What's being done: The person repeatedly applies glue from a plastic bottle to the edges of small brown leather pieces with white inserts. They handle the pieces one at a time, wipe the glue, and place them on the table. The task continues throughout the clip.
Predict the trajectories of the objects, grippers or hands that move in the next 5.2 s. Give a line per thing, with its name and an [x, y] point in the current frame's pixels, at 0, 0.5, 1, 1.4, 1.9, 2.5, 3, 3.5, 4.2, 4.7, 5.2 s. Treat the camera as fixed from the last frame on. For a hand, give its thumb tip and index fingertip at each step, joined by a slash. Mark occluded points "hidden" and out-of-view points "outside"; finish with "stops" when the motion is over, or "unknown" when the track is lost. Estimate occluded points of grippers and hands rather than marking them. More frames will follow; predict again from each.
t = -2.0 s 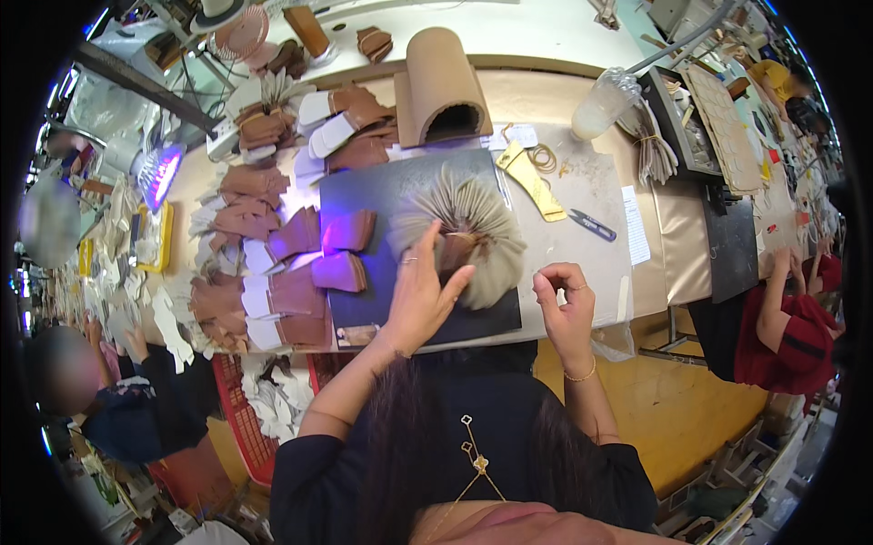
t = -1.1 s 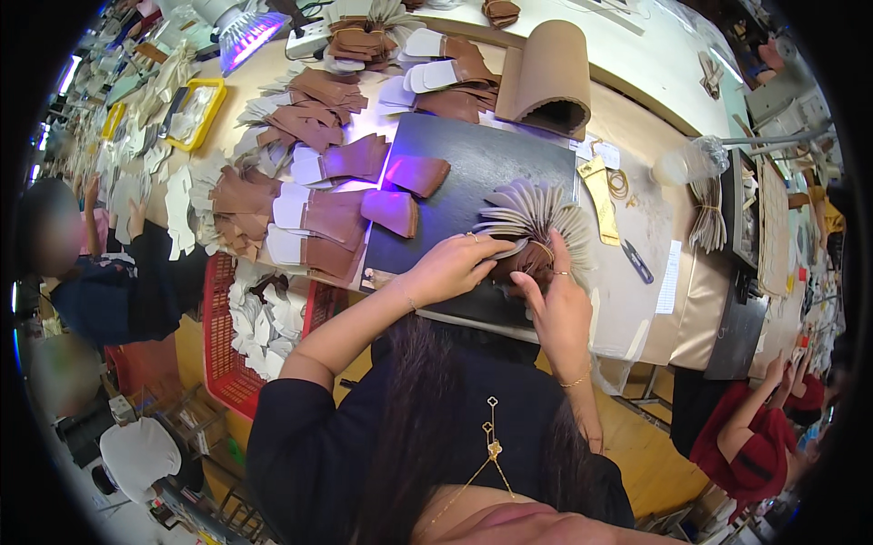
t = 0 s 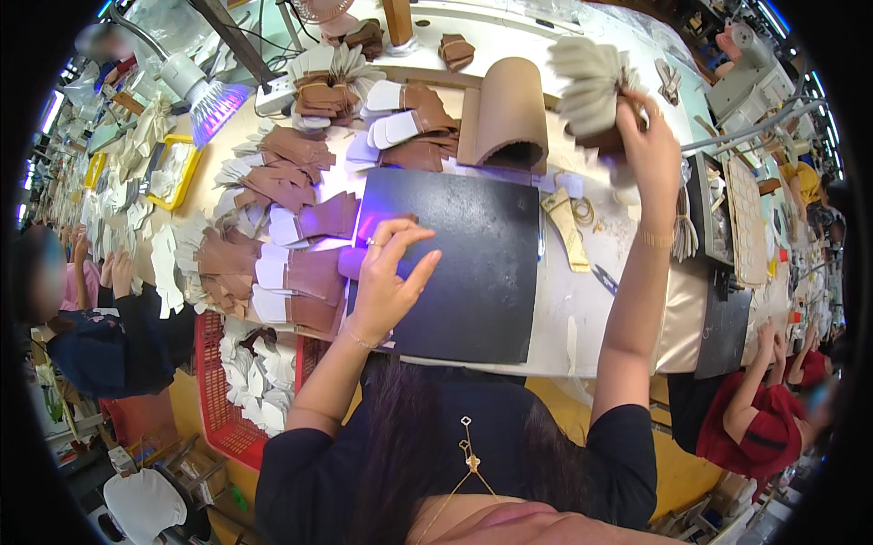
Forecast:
fanned banded bundle of brown and white leather pieces: [600, 95] [577, 68] [583, 78] stops
bundle of brown and white leather pieces: [327, 86] [327, 86] [332, 90] [330, 86] [286, 69] [432, 181] [468, 255] [472, 275] [469, 286] [465, 300] [373, 200]
yellow rubber band: hidden hidden hidden hidden hidden [434, 181] [472, 272] [475, 278] [470, 291] [472, 315] [441, 369]
left hand: [437, 256]/[430, 234] [322, 113]/[317, 110] [325, 88]/[301, 98] [325, 82]/[298, 90] [261, 83]/[268, 81] [399, 188]/[429, 182] [441, 261]/[446, 233] [451, 310]/[457, 263] [451, 282]/[457, 269] [457, 297]/[457, 273] [371, 200]/[379, 187]
right hand: [624, 108]/[629, 96] [578, 78]/[590, 60] [512, 112]/[511, 103] [515, 111]/[510, 100] [513, 113]/[510, 103] [483, 236]/[473, 224] [487, 296]/[492, 257] [495, 317]/[490, 288] [496, 297]/[492, 285] [484, 323]/[488, 314] [459, 359]/[462, 355]

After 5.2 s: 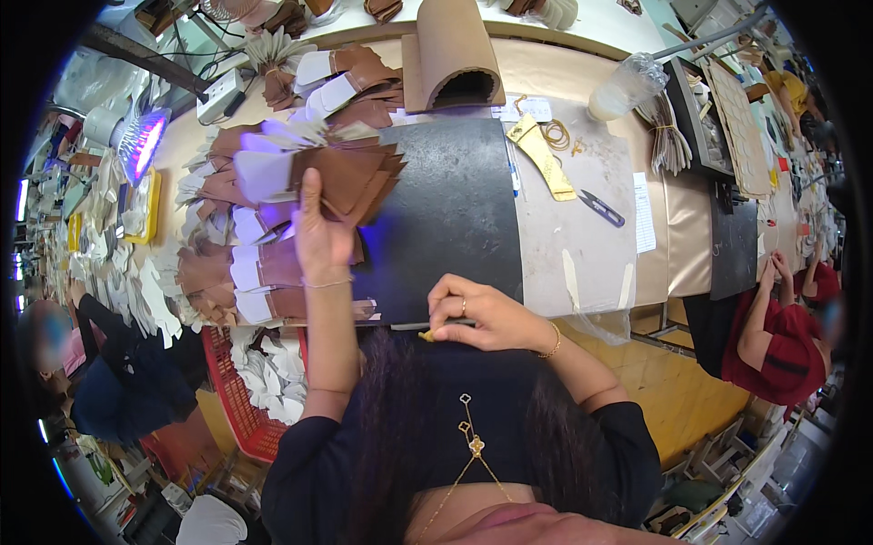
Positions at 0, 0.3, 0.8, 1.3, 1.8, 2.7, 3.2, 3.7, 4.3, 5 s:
bundle of brown and white leather pieces: [321, 174] [385, 173] [438, 206] [463, 206] [452, 222] [424, 170] [393, 157] stops
thick stack of brown and white leather pieces: hidden hidden hidden hidden hidden [556, 252] [555, 251] [532, 187] [449, 158] [450, 164]
small stack of brown leather pieces with white tips: hidden hidden hidden hidden hidden hidden [409, 185] [413, 183] [387, 171] [457, 253]
clear plastic glue bottle: [626, 87] [626, 87] [626, 87] [626, 87] [626, 87] [626, 87] [626, 87] [626, 87] [626, 87] [639, 102]
yellow rubber band: [427, 335] [566, 172] hidden hidden hidden hidden hidden hidden hidden hidden
left hand: [316, 176]/[326, 159] [384, 195]/[358, 156] [445, 235]/[410, 166] [443, 255]/[451, 196] [441, 216]/[436, 185] [420, 169]/[407, 154] [400, 162]/[390, 139] [410, 162]/[392, 139] [384, 130]/[378, 125] [457, 274]/[461, 251]
right hand: [444, 321]/[446, 315] [563, 179]/[566, 175] [469, 248]/[470, 170] [454, 256]/[485, 183] [455, 286]/[465, 251] [552, 234]/[578, 182] [549, 245]/[574, 191] [534, 169]/[556, 119] [463, 126]/[494, 100] [617, 92]/[640, 101]

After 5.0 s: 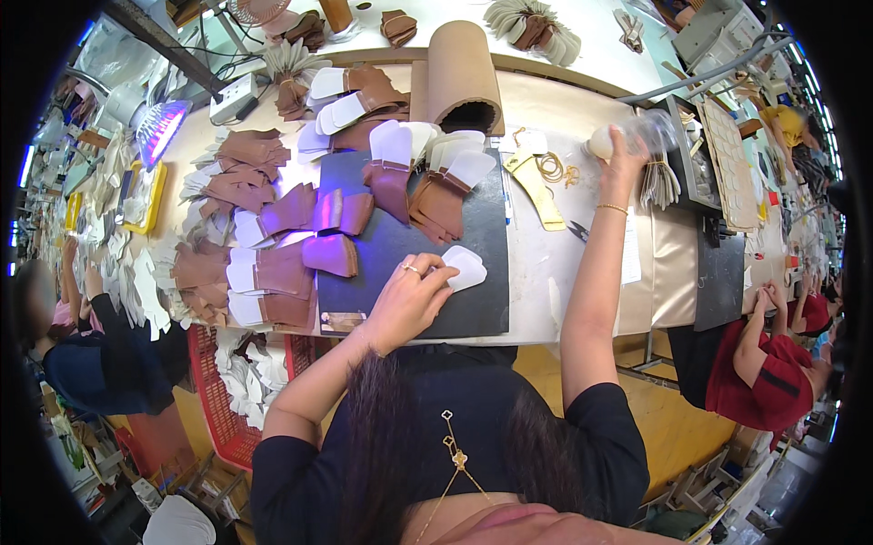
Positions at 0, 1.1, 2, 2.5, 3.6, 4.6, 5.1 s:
clear plastic glue bottle: [632, 138] [626, 238] [556, 272] [517, 285] [447, 282] [471, 305] [501, 244]
left hand: [447, 294]/[453, 272] [408, 377]/[409, 360] [443, 296]/[437, 268] [442, 287]/[437, 264] [441, 288]/[436, 264] [431, 289]/[441, 282] [433, 291]/[442, 279]
right hand: [611, 128]/[634, 138] [659, 256]/[634, 208] [543, 290]/[571, 228] [490, 285]/[521, 242] [444, 277]/[470, 232] [465, 292]/[484, 253] [472, 256]/[501, 223]

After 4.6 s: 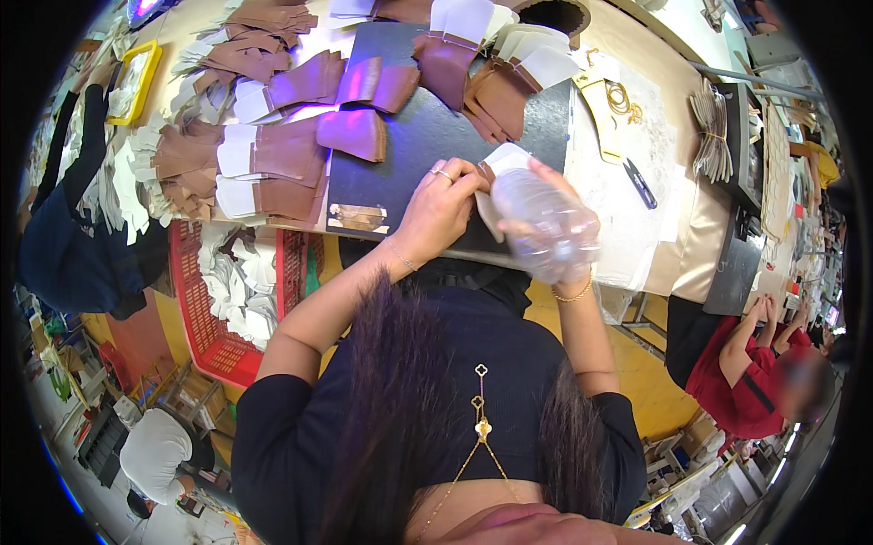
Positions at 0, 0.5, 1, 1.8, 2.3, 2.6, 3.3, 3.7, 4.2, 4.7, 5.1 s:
small stack of brown leather pieces with white tips: [488, 177] [490, 179] [494, 177] [484, 191] [490, 185] [484, 199] [427, 156] [265, 115] stops
small stack of brown leather pieces with white tips: hidden hidden hidden hidden hidden hidden hidden hidden hidden [522, 90] [525, 120]
clear plastic glue bottle: [544, 222] [592, 159] [656, 167] [542, 195] [580, 161] [542, 165] [680, 184] [680, 191] [668, 204] [671, 212] [677, 218]
left hand: [467, 194]/[482, 187] [468, 196]/[483, 185] [477, 192]/[486, 164] [481, 207]/[480, 187] [473, 205]/[486, 188] [469, 197]/[485, 178] [424, 179]/[431, 149] [251, 121]/[225, 119] [509, 105]/[492, 69] [505, 101]/[505, 74] [499, 114]/[511, 100]
right hand: [514, 205]/[546, 165] [531, 164]/[571, 137] [597, 156]/[643, 141] [506, 194]/[549, 146] [521, 172]/[565, 141] [497, 174]/[536, 136] [652, 176]/[680, 160] [645, 183]/[682, 158] [615, 202]/[668, 171] [621, 207]/[669, 178] [627, 210]/[678, 185]

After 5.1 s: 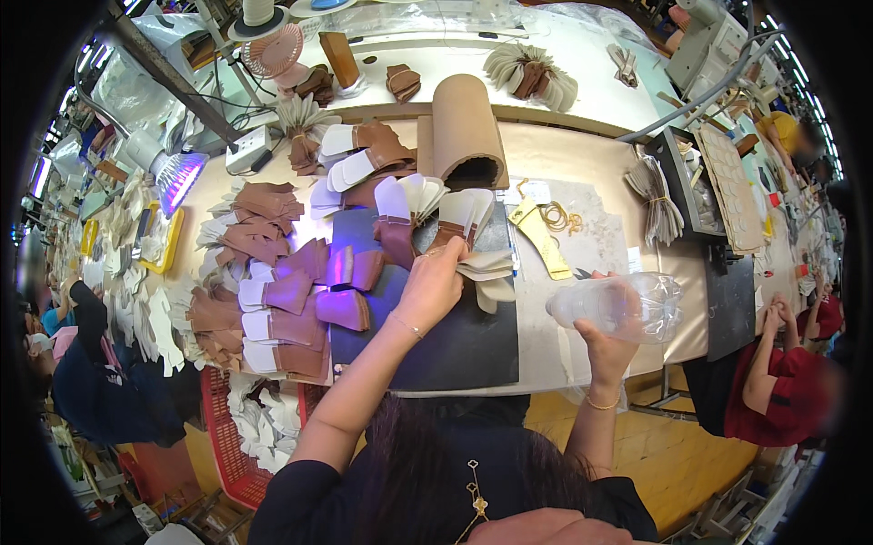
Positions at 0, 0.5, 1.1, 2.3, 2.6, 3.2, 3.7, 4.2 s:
small stack of brown leather pieces with white tips: [475, 270] [460, 328] [464, 323] [468, 319] [463, 318] [464, 322] stops
clear plastic glue bottle: [617, 307] [626, 318] [552, 326] [553, 285] [533, 352] [569, 336] [531, 343] [512, 316]
left hand: [454, 271]/[459, 256] [458, 329]/[445, 312] [459, 333]/[454, 314] [462, 334]/[457, 316] [463, 334]/[458, 315] [450, 349]/[456, 345] [447, 342]/[458, 332] [455, 347]/[459, 338]
right hand: [566, 321]/[612, 276] [577, 329]/[623, 279] [509, 335]/[542, 293] [504, 298]/[540, 259] [495, 370]/[534, 313] [514, 355]/[575, 280] [481, 366]/[518, 295] [470, 329]/[502, 275]

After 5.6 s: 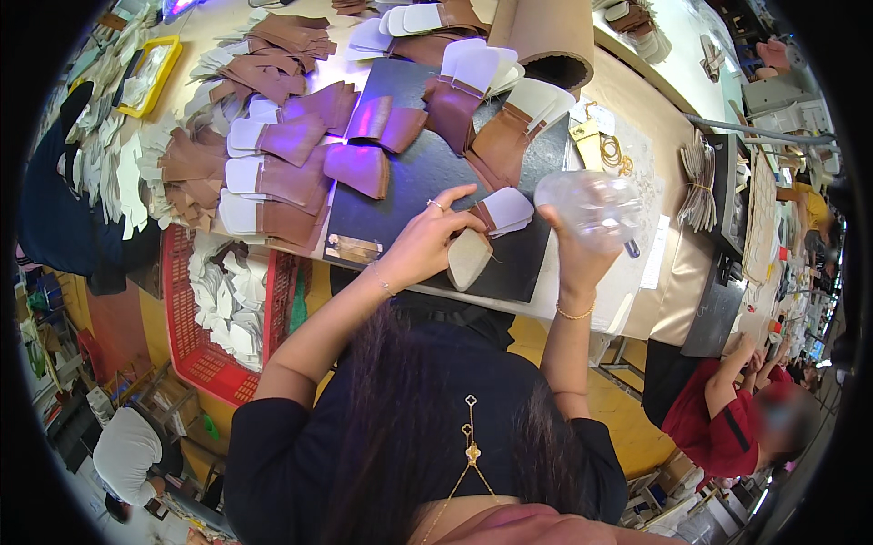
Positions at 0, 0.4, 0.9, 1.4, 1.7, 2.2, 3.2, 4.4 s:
clear plastic glue bottle: [589, 207] [611, 201] [540, 185] [647, 226] [615, 246] [526, 253] [599, 193] [584, 224]
right hand: [534, 214]/[577, 185] [543, 205]/[587, 178] [497, 200]/[537, 168] [596, 216]/[640, 203] [553, 241]/[619, 200] [484, 254]/[526, 204] [549, 199]/[592, 178] [532, 224]/[571, 193]

